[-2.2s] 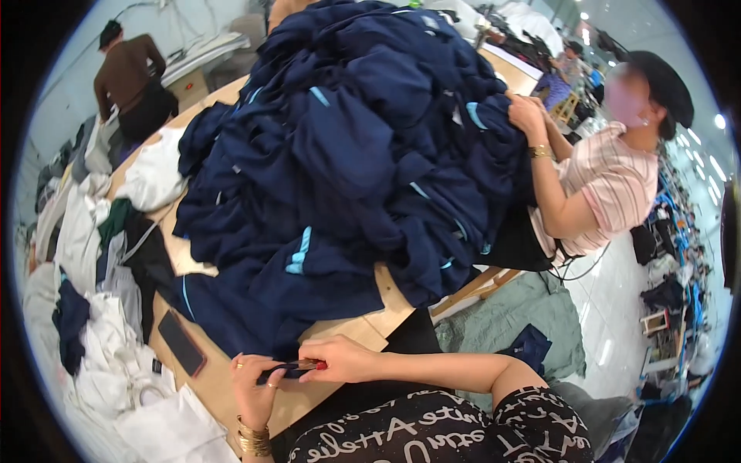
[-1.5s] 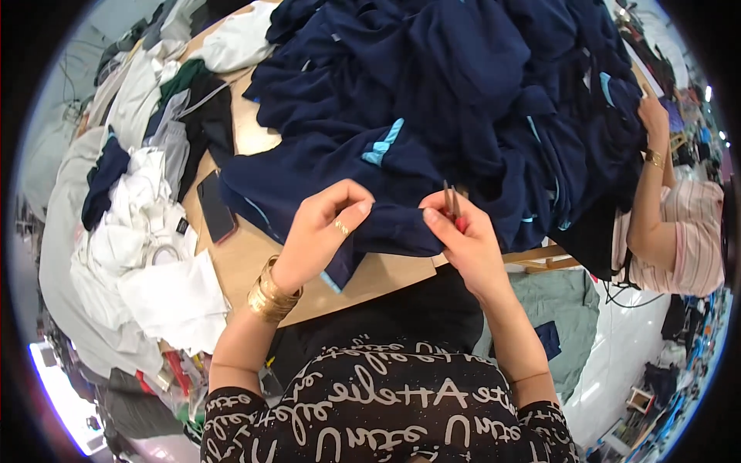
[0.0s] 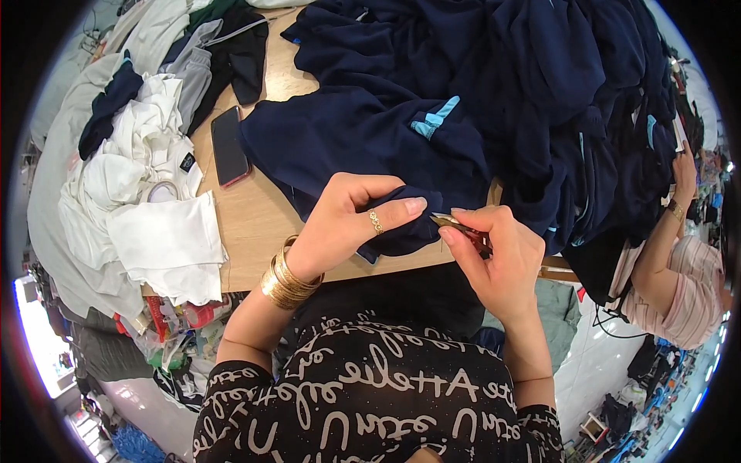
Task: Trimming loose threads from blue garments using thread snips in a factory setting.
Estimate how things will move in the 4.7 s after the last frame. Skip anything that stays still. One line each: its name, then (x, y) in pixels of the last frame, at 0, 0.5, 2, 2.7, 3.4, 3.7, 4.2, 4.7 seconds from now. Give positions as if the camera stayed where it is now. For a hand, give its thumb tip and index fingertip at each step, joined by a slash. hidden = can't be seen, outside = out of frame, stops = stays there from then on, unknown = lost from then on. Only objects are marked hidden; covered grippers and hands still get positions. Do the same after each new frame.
red-handled thread snips: (461, 229) hidden (464, 273) (462, 268) (467, 263) (467, 267) (452, 269) (473, 262)
left hand: (417, 204)/(400, 219) (425, 204)/(405, 219) (420, 242)/(417, 245) (419, 221)/(413, 237) (421, 230)/(419, 243) (421, 228)/(415, 243) (426, 232)/(419, 247) (401, 219)/(404, 233)

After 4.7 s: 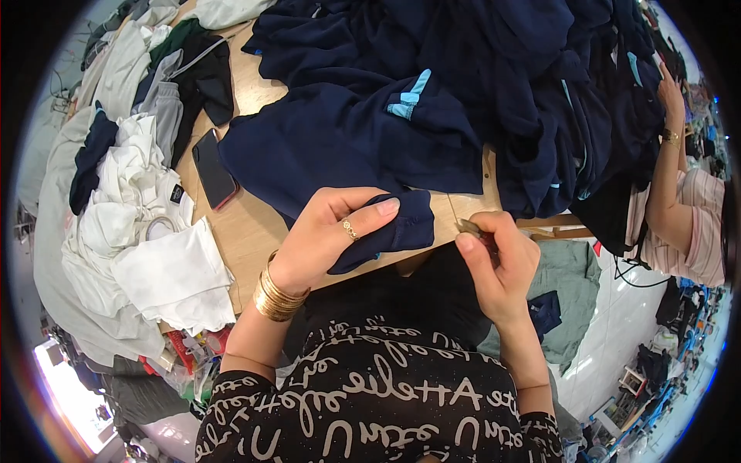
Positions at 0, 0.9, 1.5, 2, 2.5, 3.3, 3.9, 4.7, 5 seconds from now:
red-handled thread snips: (476, 235) (447, 242) (479, 250) (448, 283) (465, 270) (459, 266) (468, 237) (447, 243) (464, 237)
left hand: (390, 204)/(398, 218) (378, 200)/(407, 212) (383, 202)/(411, 215) (388, 204)/(409, 218) (386, 203)/(410, 216) (403, 208)/(415, 222) (405, 207)/(415, 218) stops
right hand: (457, 234)/(472, 230) (425, 244)/(443, 232) (423, 249)/(444, 202) (412, 258)/(411, 236) (429, 250)/(424, 230) (427, 231)/(432, 228) (437, 240)/(464, 223) (424, 241)/(446, 228) (442, 232)/(462, 234)

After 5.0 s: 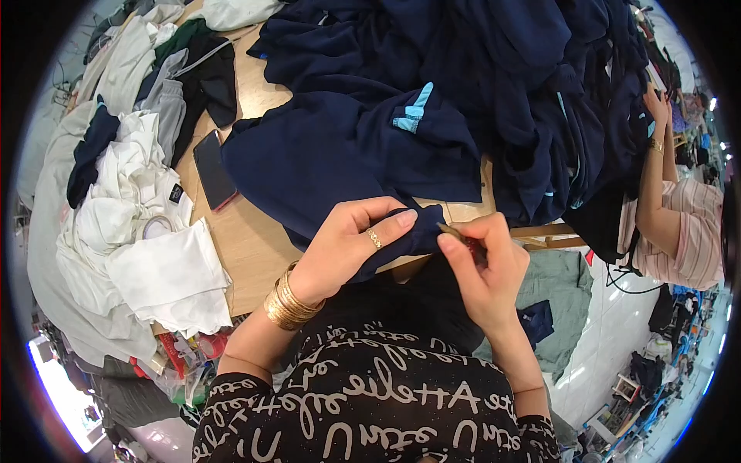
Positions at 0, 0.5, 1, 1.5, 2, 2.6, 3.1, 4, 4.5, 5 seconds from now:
red-handled thread snips: (465, 241) (473, 246) (503, 260) (461, 245) (451, 241) (452, 239) (501, 221) (429, 239) (438, 229) (444, 232)
navy garment with light blue trim: (350, 150) (352, 149) (353, 148) (353, 147) (351, 150) (352, 148) (352, 159) (338, 164) stops
left hand: (411, 216)/(420, 227) (389, 203)/(413, 207) (393, 207)/(414, 214) (393, 206)/(415, 212) (396, 209)/(415, 215) (396, 212)/(416, 218) (354, 224)/(370, 202) (315, 171)/(336, 172) (319, 167)/(347, 140) (346, 184)/(353, 148)
right hand: (444, 236)/(463, 238) (447, 242)/(469, 231) (467, 226)/(477, 218) (439, 250)/(459, 229) (441, 249)/(456, 234) (436, 245)/(450, 235) (463, 215)/(467, 223) (386, 241)/(391, 216) (401, 236)/(405, 228) (408, 239)/(414, 230)

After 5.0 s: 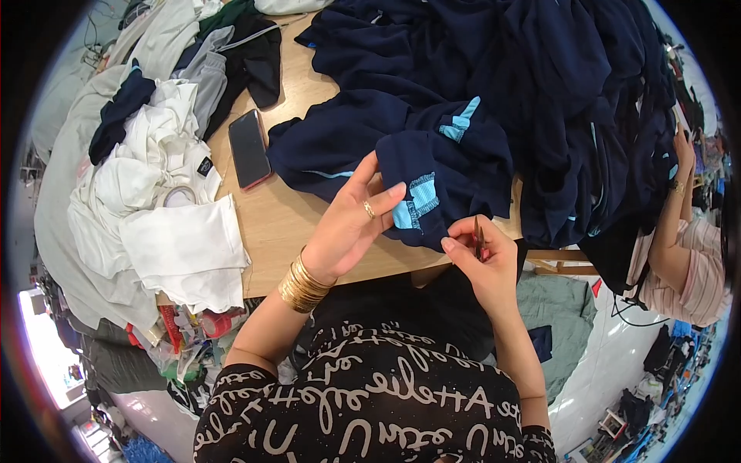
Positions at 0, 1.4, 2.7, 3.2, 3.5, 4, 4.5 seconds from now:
red-handled thread snips: (478, 240) (455, 235) (470, 245) (465, 251) (507, 195) (564, 188) (559, 199)
navy garment with light blue trim: (391, 156) (396, 150) (397, 153) (397, 153) (395, 158) (428, 185) (436, 188)
left hand: (395, 179)/(402, 147) (428, 224)/(416, 170) (389, 173)/(378, 128) (403, 189)/(392, 138) (426, 183)/(444, 119) (465, 175)/(450, 176) (436, 133)/(402, 141)
right hand: (444, 242)/(449, 234) (437, 234)/(454, 233) (426, 237)/(437, 212) (428, 235)/(452, 198) (471, 207)/(466, 192) (526, 205)/(513, 188) (526, 208)/(519, 202)

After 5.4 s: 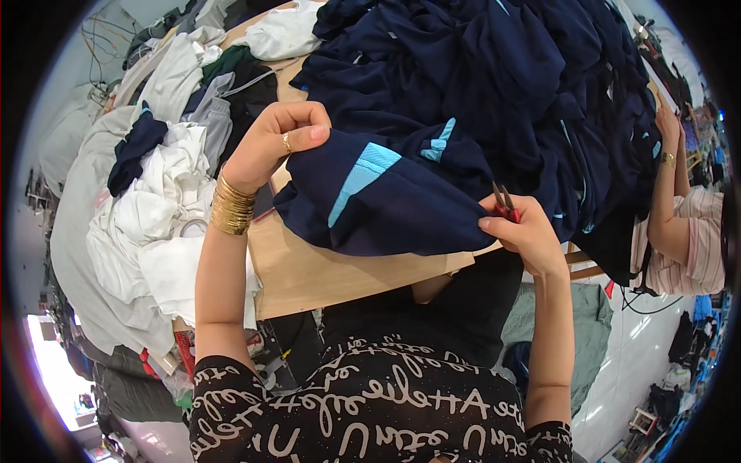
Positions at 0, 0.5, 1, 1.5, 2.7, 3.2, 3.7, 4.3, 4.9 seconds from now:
red-handled thread snips: (505, 205) (519, 202) (474, 198) (397, 236) (469, 278) (412, 255) (424, 253) (467, 272) (470, 281)
navy garment with light blue trim: (388, 191) (379, 191) (359, 185) (351, 195) (372, 194) (369, 191) (372, 192) (382, 195) (389, 194)
left hand: (325, 132)/(317, 145) (315, 153)/(301, 160) (277, 126)/(270, 133) (190, 165)/(204, 172) (340, 192)/(331, 179) (336, 191)/(332, 180) (365, 223)/(382, 225) (408, 242)/(417, 238) (430, 246)/(433, 257)
right hand: (479, 220)/(477, 213) (494, 212)/(493, 209) (432, 208)/(429, 186) (373, 251)/(384, 247) (456, 256)/(452, 247) (380, 255)/(393, 233) (403, 248)/(412, 241) (445, 263)/(456, 253) (455, 278)/(466, 261)

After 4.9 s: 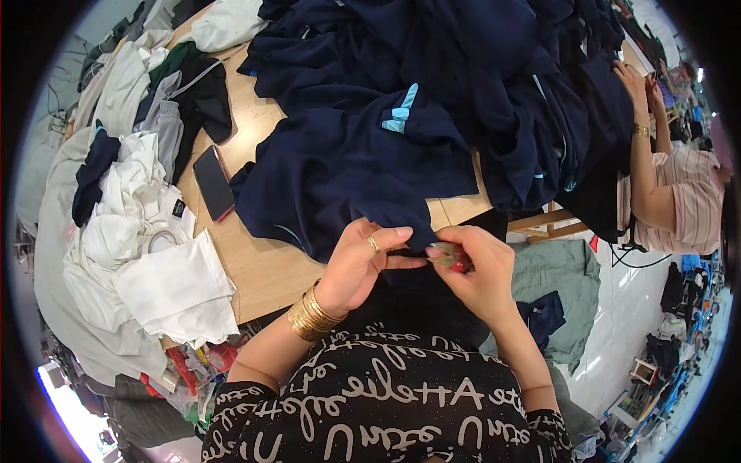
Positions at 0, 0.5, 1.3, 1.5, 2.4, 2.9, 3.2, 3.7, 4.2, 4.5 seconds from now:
red-handled thread snips: (452, 258) (479, 239) (460, 245) (467, 243) (466, 245) (459, 305) (476, 282) (435, 206) (449, 132) (463, 79)
navy garment with light blue trim: (350, 174) (357, 174) (360, 175) (358, 176) (358, 177) (358, 176) (349, 175) (310, 187) (348, 179) (334, 172)
left hand: (402, 225)/(407, 237) (412, 231)/(420, 219) (409, 232)/(420, 224) (409, 230)/(422, 224) (406, 225)/(426, 226) (398, 217)/(429, 231) (381, 215)/(406, 220) (227, 274)/(239, 253) (292, 193)/(298, 177) (414, 173)/(420, 151)
right hand: (435, 256)/(444, 237) (455, 241)/(476, 222) (444, 244)/(458, 240) (448, 243)/(462, 241) (450, 241)/(462, 241) (427, 279)/(436, 270) (442, 263)/(445, 274) (416, 204)/(414, 173) (441, 144)/(444, 129) (442, 82)/(451, 70)

